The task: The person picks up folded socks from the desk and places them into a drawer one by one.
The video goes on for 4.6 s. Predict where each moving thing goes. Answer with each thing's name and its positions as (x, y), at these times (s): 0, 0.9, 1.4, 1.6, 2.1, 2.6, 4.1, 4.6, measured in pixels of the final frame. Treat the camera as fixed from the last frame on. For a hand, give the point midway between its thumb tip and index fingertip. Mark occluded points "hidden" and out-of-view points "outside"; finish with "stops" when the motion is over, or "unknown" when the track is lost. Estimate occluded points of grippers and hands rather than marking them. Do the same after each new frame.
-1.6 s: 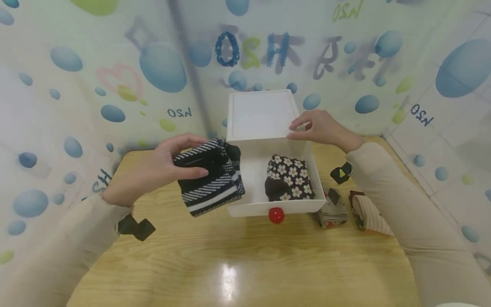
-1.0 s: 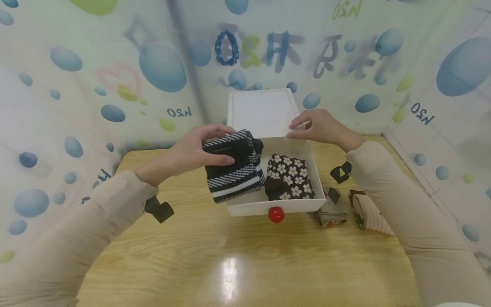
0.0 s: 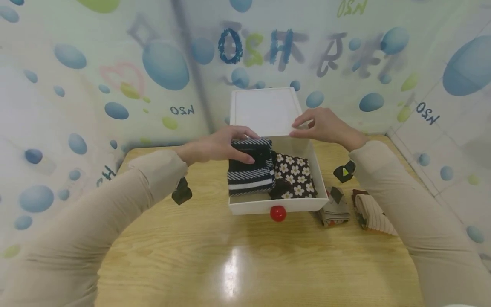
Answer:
black and white striped folded socks: (251, 167) (258, 169) (257, 175) (256, 176) (254, 178) stops
left hand: (253, 151) (262, 152) (261, 160) (260, 162) (259, 163) (256, 158) (254, 138) (239, 149)

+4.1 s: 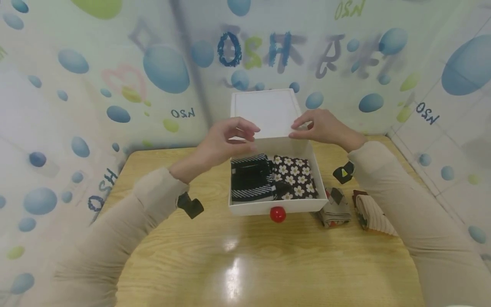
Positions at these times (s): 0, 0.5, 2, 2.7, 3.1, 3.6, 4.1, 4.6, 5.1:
white drawer with red knob: (275, 184) (275, 184) (275, 184) (275, 184) (275, 184) (274, 185) (274, 182) (274, 175) (273, 167)
left hand: (252, 140) (238, 151) (260, 230) (271, 221) (275, 220) (275, 218) (274, 214) (273, 203) (271, 190)

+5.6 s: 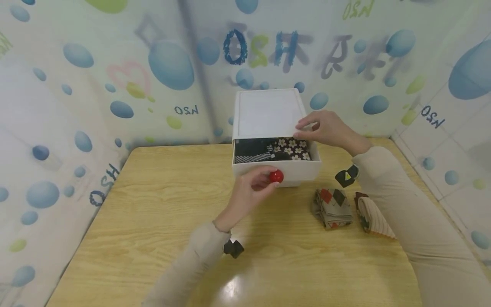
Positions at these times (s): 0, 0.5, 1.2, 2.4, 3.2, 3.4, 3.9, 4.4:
white drawer with red knob: (276, 161) (275, 156) (273, 151) stops
left hand: (274, 178) (273, 165) (272, 155) (271, 152) (249, 134) (245, 133) stops

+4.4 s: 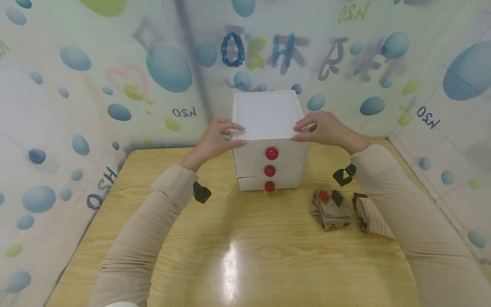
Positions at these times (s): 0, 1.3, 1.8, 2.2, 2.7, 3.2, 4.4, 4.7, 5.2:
white drawer with red knob: (270, 169) (270, 169) (270, 169) (270, 169) (270, 169) (267, 169) (270, 173) (270, 174) (271, 182)
right hand: (291, 134) (292, 136) (304, 135) (304, 156) (280, 175) (267, 172) (267, 178) (268, 187) (271, 203)

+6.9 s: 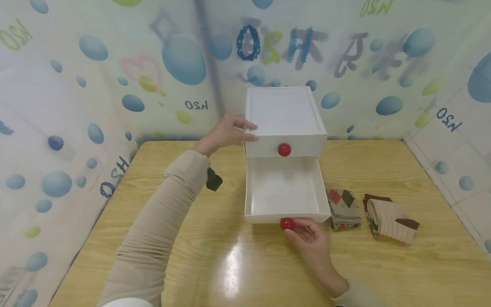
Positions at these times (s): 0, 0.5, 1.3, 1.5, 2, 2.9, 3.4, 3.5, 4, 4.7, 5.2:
right hand: (286, 229) (290, 230) (341, 216) (348, 204) (345, 188) (334, 194) stops

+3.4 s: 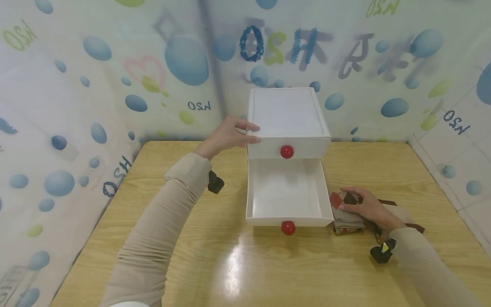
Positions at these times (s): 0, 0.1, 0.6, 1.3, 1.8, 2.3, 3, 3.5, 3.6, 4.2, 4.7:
beige argyle folded socks: (347, 212) (347, 213) (346, 213) (346, 213) (345, 213) (346, 212) (352, 206) (358, 198) (359, 197) (361, 180) (339, 178)
right hand: (337, 198) (336, 198) (336, 198) (338, 199) (337, 199) (337, 199) (349, 191) (356, 182) (357, 180) (359, 162) (332, 159)

